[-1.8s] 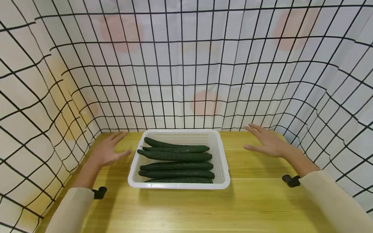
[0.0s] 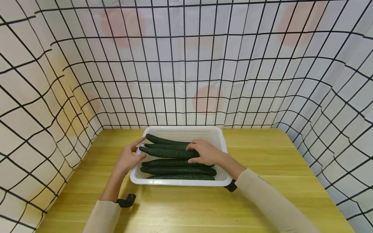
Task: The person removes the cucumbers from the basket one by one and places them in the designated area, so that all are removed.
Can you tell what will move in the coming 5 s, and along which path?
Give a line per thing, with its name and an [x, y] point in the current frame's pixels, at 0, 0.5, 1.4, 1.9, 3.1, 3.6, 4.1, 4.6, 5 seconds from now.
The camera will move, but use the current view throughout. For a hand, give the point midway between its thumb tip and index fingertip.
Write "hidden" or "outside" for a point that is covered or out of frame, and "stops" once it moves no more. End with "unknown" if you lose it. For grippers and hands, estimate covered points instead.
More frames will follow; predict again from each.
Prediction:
long dark green cucumber: [177, 153] [177, 153] [209, 137] [237, 134] [256, 144] [255, 146] stops
right hand: [190, 156] [188, 153] [219, 136] [245, 134] [262, 144] [259, 144] [244, 133] [217, 133] [202, 137]

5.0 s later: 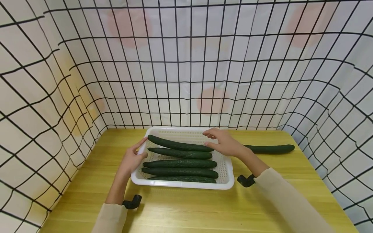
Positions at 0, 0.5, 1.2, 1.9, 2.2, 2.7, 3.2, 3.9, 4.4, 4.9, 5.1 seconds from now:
curved dark green cucumber: [180, 146] [180, 146] [179, 146] [179, 143] [179, 139] [180, 137] [200, 131] [239, 136] [260, 142] [262, 150] [262, 153]
right hand: [206, 139] [198, 144] [195, 148] [193, 146] [193, 141] [198, 137] [219, 131] [256, 135] [277, 142] [279, 150] [276, 152]

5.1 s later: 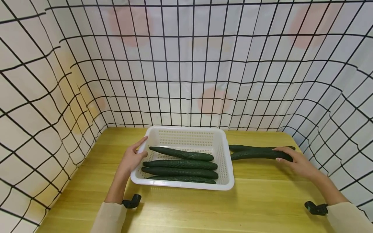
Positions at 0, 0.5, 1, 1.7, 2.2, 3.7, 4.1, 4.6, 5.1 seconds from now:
tapered dark green cucumber: [182, 154] [182, 154] [182, 154] [182, 154] [182, 154] [182, 154] [182, 153] [182, 152] [183, 143]
right hand: [277, 154] [273, 155] [272, 157] [255, 143] [232, 139] [194, 150] [195, 155] [195, 154] [198, 143]

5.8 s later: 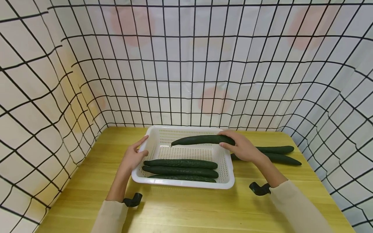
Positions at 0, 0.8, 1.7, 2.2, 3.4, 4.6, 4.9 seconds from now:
tapered dark green cucumber: [204, 139] [234, 141] [269, 150] [267, 160] [265, 164] [268, 165] [268, 165]
right hand: [221, 139] [251, 142] [284, 151] [282, 161] [273, 159] [221, 143] [210, 145]

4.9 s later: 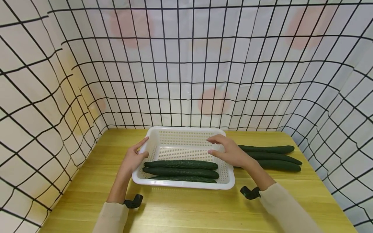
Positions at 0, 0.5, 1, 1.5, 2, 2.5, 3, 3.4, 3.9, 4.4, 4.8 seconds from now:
thick dark green cucumber: [181, 164] [181, 164] [181, 164] [181, 164] [180, 162] [182, 153] [190, 146] [205, 145] [231, 145] [252, 152] [266, 156]
right hand: [210, 146] [198, 149] [193, 155] [194, 164] [194, 163] [197, 150] [209, 144] [225, 145] [250, 146] [271, 154] [284, 159]

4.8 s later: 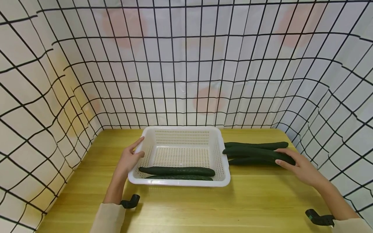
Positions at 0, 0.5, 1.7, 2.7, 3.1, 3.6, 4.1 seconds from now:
thick dark green cucumber: [260, 153] [265, 161] [267, 168] stops
right hand: [278, 155] [281, 163] [274, 166] [226, 146] [205, 150] [192, 155] [188, 166]

